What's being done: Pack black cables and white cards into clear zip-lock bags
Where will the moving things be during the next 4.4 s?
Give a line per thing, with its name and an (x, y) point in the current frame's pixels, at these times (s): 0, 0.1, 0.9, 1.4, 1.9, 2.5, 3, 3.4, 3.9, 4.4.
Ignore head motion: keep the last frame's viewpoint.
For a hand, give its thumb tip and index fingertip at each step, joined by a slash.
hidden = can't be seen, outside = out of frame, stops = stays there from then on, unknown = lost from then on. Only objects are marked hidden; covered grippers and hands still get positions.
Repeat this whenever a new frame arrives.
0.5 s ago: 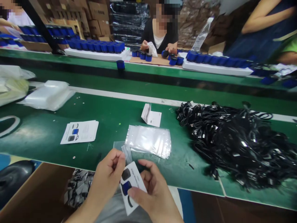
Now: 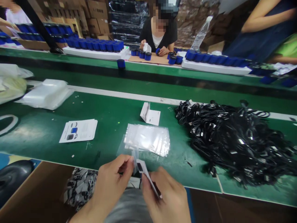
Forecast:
clear zip-lock bag: (129, 152) (131, 154) (127, 154) (129, 160) (128, 157) (128, 153) (129, 154) (132, 159) (136, 170) (140, 171)
folded white printed card: (148, 177) (145, 188) (144, 174) (129, 160) (128, 156) (127, 151) (127, 152) (130, 158) (134, 171) (139, 175)
coiled black cable: hidden hidden hidden hidden (217, 167) (153, 165) (143, 169) (141, 165) (138, 169) (137, 174)
left hand: (133, 160)/(134, 165) (134, 158)/(136, 165) (137, 170)/(138, 178) (137, 180)/(140, 185) unknown
right hand: (146, 177)/(144, 189) (145, 181)/(143, 193) (147, 182)/(140, 175) (139, 168)/(132, 167) (220, 162)/(214, 159) (162, 168)/(157, 164) (146, 179)/(138, 172) (148, 169)/(141, 167) (145, 173)/(149, 179) (151, 163)/(150, 171)

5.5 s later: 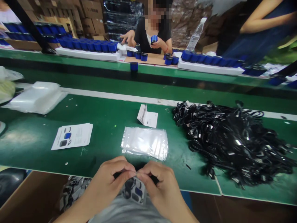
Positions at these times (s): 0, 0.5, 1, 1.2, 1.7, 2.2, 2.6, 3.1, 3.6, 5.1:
clear zip-lock bag: hidden (144, 141) (139, 150) (129, 163) (125, 161) (128, 162) (127, 163) (122, 162) (121, 158) (125, 146)
right hand: (139, 174)/(136, 182) (153, 153)/(146, 151) (148, 166)/(141, 161) (150, 163)/(148, 151) (136, 170)/(139, 178) (132, 176)/(139, 183) (131, 179)/(138, 185) (135, 172)/(139, 184) (138, 168)/(137, 178) (138, 179)/(132, 184)

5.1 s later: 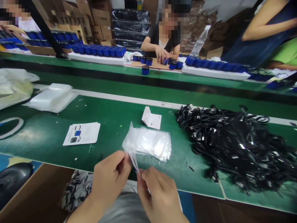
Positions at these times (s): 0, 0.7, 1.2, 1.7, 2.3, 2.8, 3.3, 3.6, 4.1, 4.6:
clear zip-lock bag: (130, 144) (135, 154) (131, 158) (132, 157) (129, 154) (129, 154) (137, 160) (135, 186) (150, 182) (149, 181)
folded white printed card: (135, 164) (146, 172) (133, 159) (129, 154) (127, 151) (126, 151) (133, 156) (134, 192) (151, 186) (149, 184)
coiled black cable: hidden hidden hidden (230, 141) (146, 176) (145, 168) (137, 158) (135, 189) (151, 186) (148, 183)
left hand: (127, 156)/(125, 167) (135, 166)/(136, 172) (137, 178)/(143, 181) (140, 167)/(140, 172) (136, 165)/(139, 172) (134, 168)/(136, 176) (139, 181)/(143, 188) (140, 176)/(139, 168) (135, 168)/(135, 175) (138, 170)/(136, 178)
right hand: (143, 174)/(137, 179) (151, 175)/(147, 187) (145, 167)/(145, 159) (222, 136)/(221, 134) (151, 182)/(147, 185) (146, 173)/(141, 165) (145, 172)/(142, 169) (144, 175)/(141, 174) (156, 168)/(156, 179) (156, 168)/(156, 178)

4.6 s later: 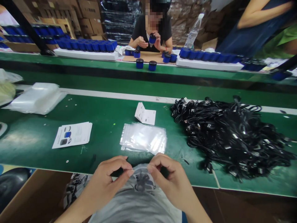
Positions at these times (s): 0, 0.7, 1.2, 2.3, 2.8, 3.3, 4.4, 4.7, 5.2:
clear zip-lock bag: (142, 179) (105, 197) hidden hidden hidden hidden hidden hidden hidden
folded white printed card: (142, 182) (104, 199) hidden hidden hidden hidden hidden hidden hidden
coiled black cable: (142, 181) (104, 199) hidden hidden hidden hidden hidden hidden hidden
clear zip-lock bag: hidden (144, 137) (143, 138) (127, 157) (125, 158) (121, 156) (118, 156) (119, 156) (112, 147)
folded white printed card: hidden hidden hidden hidden hidden hidden (141, 113) (144, 113) (129, 173)
left hand: (131, 169)/(131, 177) (107, 183)/(106, 195) unknown
right hand: (149, 166)/(150, 176) (141, 161)/(141, 151) (150, 144)/(147, 148) (132, 167)/(135, 174) (132, 168)/(133, 176) (139, 153)/(138, 162) (135, 105)/(145, 101) (141, 107)/(142, 106) (138, 163)/(138, 172)

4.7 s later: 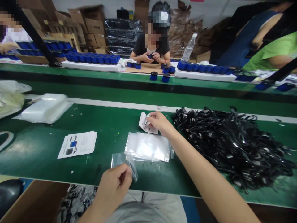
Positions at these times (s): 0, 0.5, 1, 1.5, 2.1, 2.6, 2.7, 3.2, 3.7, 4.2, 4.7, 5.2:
clear zip-lock bag: (124, 165) (118, 156) (117, 151) (123, 153) (125, 164) (127, 163) (129, 162) (127, 160) (125, 160) (127, 164) (136, 169) (135, 174)
folded white printed card: (147, 122) (137, 184) (127, 185) (137, 178) (132, 176) (125, 162) (127, 160) (125, 158) (124, 158) (124, 162) (132, 166) (131, 171)
coiled black cable: hidden hidden hidden hidden hidden hidden hidden (156, 174) (147, 170) (137, 176) (137, 168) (136, 173)
left hand: (129, 170)/(125, 183) (121, 161)/(122, 173) (116, 156)/(119, 166) (127, 172)/(126, 186) (131, 183)/(132, 192) (135, 182)/(136, 192) (136, 178)/(137, 186) (136, 169)/(136, 180) (133, 168)/(134, 178) (135, 180)/(137, 189) (142, 189)/(144, 193) (127, 159)/(125, 151)
right hand: (145, 116)/(145, 115) (145, 173)/(146, 182) (124, 202)/(120, 199) (144, 184)/(137, 188) (144, 186)/(138, 187) (140, 175)/(141, 174) (164, 157)/(169, 151) (165, 166)/(163, 163) (161, 178)/(155, 178) (149, 184)/(138, 177) (151, 183)/(153, 195) (151, 183)/(147, 175)

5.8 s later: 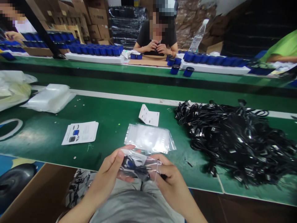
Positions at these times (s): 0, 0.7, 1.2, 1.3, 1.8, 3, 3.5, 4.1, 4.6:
clear zip-lock bag: (140, 166) (137, 166) (140, 175) (141, 176) (141, 177) (84, 181) hidden hidden hidden
folded white printed card: (135, 164) (136, 169) (140, 178) (141, 178) (141, 179) (83, 182) hidden hidden hidden
coiled black cable: (137, 169) (138, 170) (142, 178) (142, 178) (141, 178) (84, 183) hidden hidden hidden
clear zip-lock bag: hidden hidden hidden hidden hidden (154, 144) (155, 143) (136, 152) (133, 158)
left hand: (126, 148)/(133, 147) (133, 162)/(132, 151) (131, 162)/(132, 168) (130, 160)/(130, 169) (135, 164)/(137, 171) unknown
right hand: (149, 169)/(144, 178) (149, 162)/(145, 167) (152, 166)/(151, 174) (152, 166)/(151, 175) (148, 167)/(146, 174) (168, 140)/(173, 149) (168, 146)/(171, 153) (147, 164)/(147, 170) (139, 166)/(141, 174)

